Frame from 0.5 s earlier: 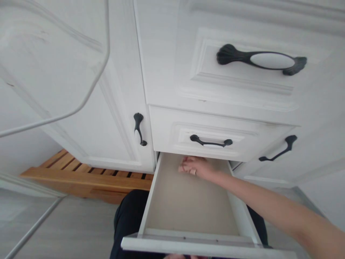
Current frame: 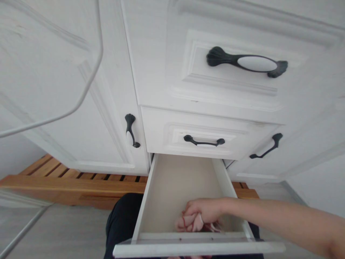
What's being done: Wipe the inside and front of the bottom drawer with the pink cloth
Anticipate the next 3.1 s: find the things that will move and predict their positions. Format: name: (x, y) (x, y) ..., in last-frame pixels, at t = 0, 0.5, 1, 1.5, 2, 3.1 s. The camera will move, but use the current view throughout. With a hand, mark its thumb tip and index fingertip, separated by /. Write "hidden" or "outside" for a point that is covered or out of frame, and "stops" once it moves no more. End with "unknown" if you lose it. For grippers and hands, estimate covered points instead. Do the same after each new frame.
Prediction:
pink cloth: (193, 222) (204, 168) (195, 202) (154, 221) (169, 222) (265, 233)
right hand: (194, 232)/(190, 229) (202, 175)/(200, 172) (192, 202)/(187, 199) (156, 218)/(151, 219) (167, 229)/(162, 224) (246, 227)/(245, 227)

